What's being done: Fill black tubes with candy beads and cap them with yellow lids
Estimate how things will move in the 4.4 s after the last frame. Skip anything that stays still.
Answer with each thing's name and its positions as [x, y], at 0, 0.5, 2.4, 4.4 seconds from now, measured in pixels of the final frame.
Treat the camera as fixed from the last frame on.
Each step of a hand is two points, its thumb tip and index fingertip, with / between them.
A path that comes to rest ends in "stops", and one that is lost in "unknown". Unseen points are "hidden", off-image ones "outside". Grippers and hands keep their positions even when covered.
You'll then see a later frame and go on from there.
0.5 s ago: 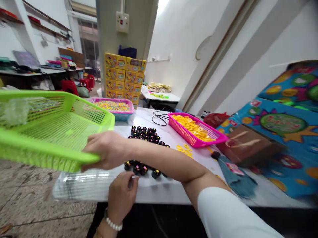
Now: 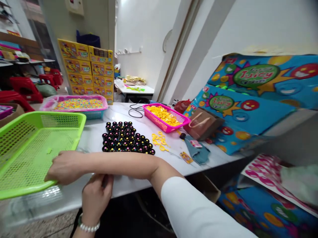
green plastic basket: [35, 151] [32, 154] [127, 109] [127, 109]
left hand: [110, 177]/[108, 175] [107, 194]/[111, 193] [107, 191]/[105, 185] [103, 173]/[92, 163]
right hand: [55, 179]/[56, 184] [69, 178]/[69, 174] [163, 121]/[166, 125] [160, 127]/[160, 119]

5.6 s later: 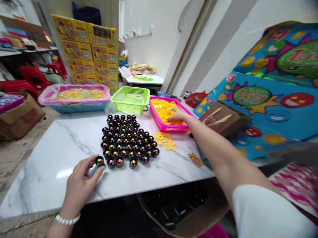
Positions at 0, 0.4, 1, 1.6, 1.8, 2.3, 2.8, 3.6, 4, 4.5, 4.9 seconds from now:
handful of yellow lids: [172, 117] [172, 125] [171, 142] [171, 146] stops
black candy tube: [99, 161] [99, 164] [98, 164] [98, 166] [104, 176] [129, 182] [125, 183] [124, 186] [126, 186] [124, 186] [123, 188]
yellow flip lid: hidden hidden hidden hidden hidden hidden [182, 156] [130, 185] [128, 188] [124, 184] [125, 186]
left hand: [103, 166]/[99, 157] [101, 166]/[98, 161] [100, 167]/[96, 162] [100, 168]/[95, 163] [108, 178]/[103, 170] [129, 187]/[127, 178] [126, 187]/[124, 180] [124, 190]/[125, 181] [124, 190]/[126, 181] [126, 194]/[128, 190] [124, 184]/[128, 187]

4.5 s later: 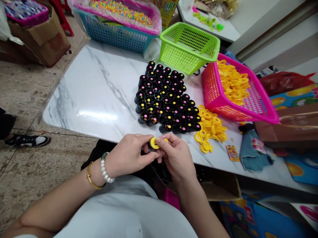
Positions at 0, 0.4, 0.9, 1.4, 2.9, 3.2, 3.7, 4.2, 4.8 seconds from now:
black candy tube: [153, 144] [152, 146] [153, 145] [150, 150] [123, 103] stops
black candy tube: [144, 118] [144, 118] [144, 118] [144, 118] [152, 141] [154, 145] stops
yellow flip lid: [155, 143] [156, 145] [154, 143] [152, 148] [123, 98] stops
yellow flip lid: hidden hidden hidden hidden [174, 155] [174, 149] [162, 146] [164, 150] [159, 145]
left hand: [155, 152]/[156, 150] [156, 143]/[157, 147] [158, 151]/[157, 140] [155, 155]/[156, 150] [152, 143]/[152, 135] [155, 148]/[155, 139] stops
right hand: [155, 138]/[160, 141] [156, 139]/[160, 143] [165, 143]/[161, 141] [151, 143]/[158, 148] [175, 157]/[168, 147] [171, 150]/[167, 142] [164, 145]/[168, 143] [162, 152]/[163, 147] [162, 147]/[164, 139]

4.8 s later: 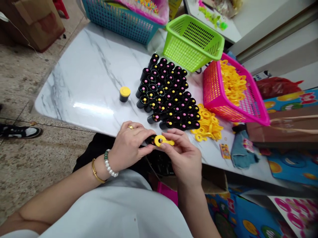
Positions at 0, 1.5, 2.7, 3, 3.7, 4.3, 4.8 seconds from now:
black candy tube: [153, 139] [153, 140] [156, 140] [155, 139] [146, 138] [117, 107] [121, 100]
yellow flip lid: [160, 140] [157, 139] [159, 138] [158, 138] [149, 136] [119, 103] [121, 95]
left hand: [155, 145]/[155, 135] [157, 136]/[153, 140] [160, 143]/[162, 132] [159, 143]/[161, 136] [143, 141]/[150, 132] [127, 109]/[122, 100] [133, 113]/[120, 96]
right hand: [162, 143]/[165, 134] [159, 135]/[159, 140] [166, 138]/[162, 136] [172, 142]/[165, 139] [164, 147]/[166, 141] [195, 147]/[189, 144] [194, 139]/[194, 139]

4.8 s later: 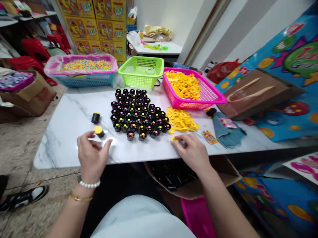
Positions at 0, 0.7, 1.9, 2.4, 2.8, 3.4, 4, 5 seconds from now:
black candy tube: [131, 136] [129, 148] [130, 152] [131, 152] [133, 153] stops
yellow flip lid: [174, 139] [154, 151] [131, 150] [132, 150] [134, 151] [133, 152] [129, 156] [132, 154]
left hand: [111, 139]/[96, 132] [130, 150]/[128, 145] [128, 145]/[130, 153] [132, 147]/[135, 148] [138, 148]/[140, 151] [134, 158]/[138, 152] [133, 158]/[138, 154] [133, 150]/[135, 150]
right hand: [171, 141]/[173, 139] [150, 155]/[153, 149] [127, 153]/[130, 150] [128, 156]/[132, 143] [132, 147]/[138, 149] [133, 150]/[139, 149] [133, 149]/[139, 150] [131, 148]/[139, 149]

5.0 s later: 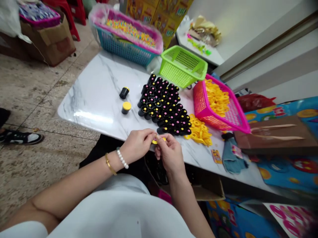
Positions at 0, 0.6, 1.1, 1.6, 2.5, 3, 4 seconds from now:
black candy tube: [126, 109] [126, 109] [126, 109] [126, 109] [126, 109] [126, 109] [130, 96]
black candy tube: [153, 141] [154, 141] [155, 141] [151, 148] [116, 104] [116, 104] [123, 97]
yellow flip lid: [126, 89] [126, 89] [126, 89] [126, 89] [126, 89] [119, 85] hidden
yellow flip lid: [127, 106] [127, 106] [127, 106] [127, 106] [127, 106] [127, 106] [131, 92]
yellow flip lid: [156, 141] [156, 139] [157, 138] [153, 144] [116, 100] [116, 100] [124, 94]
left hand: [155, 137]/[156, 138] [151, 141]/[157, 136] [156, 143]/[157, 142] [155, 139]/[154, 136] [111, 89]/[111, 86] [121, 89]/[121, 82] [132, 96]/[133, 89]
right hand: [156, 135]/[159, 139] [165, 146]/[160, 143] [157, 137]/[157, 140] [156, 135]/[154, 141] [161, 145]/[155, 148] [163, 148]/[157, 149] [177, 151]/[171, 149]

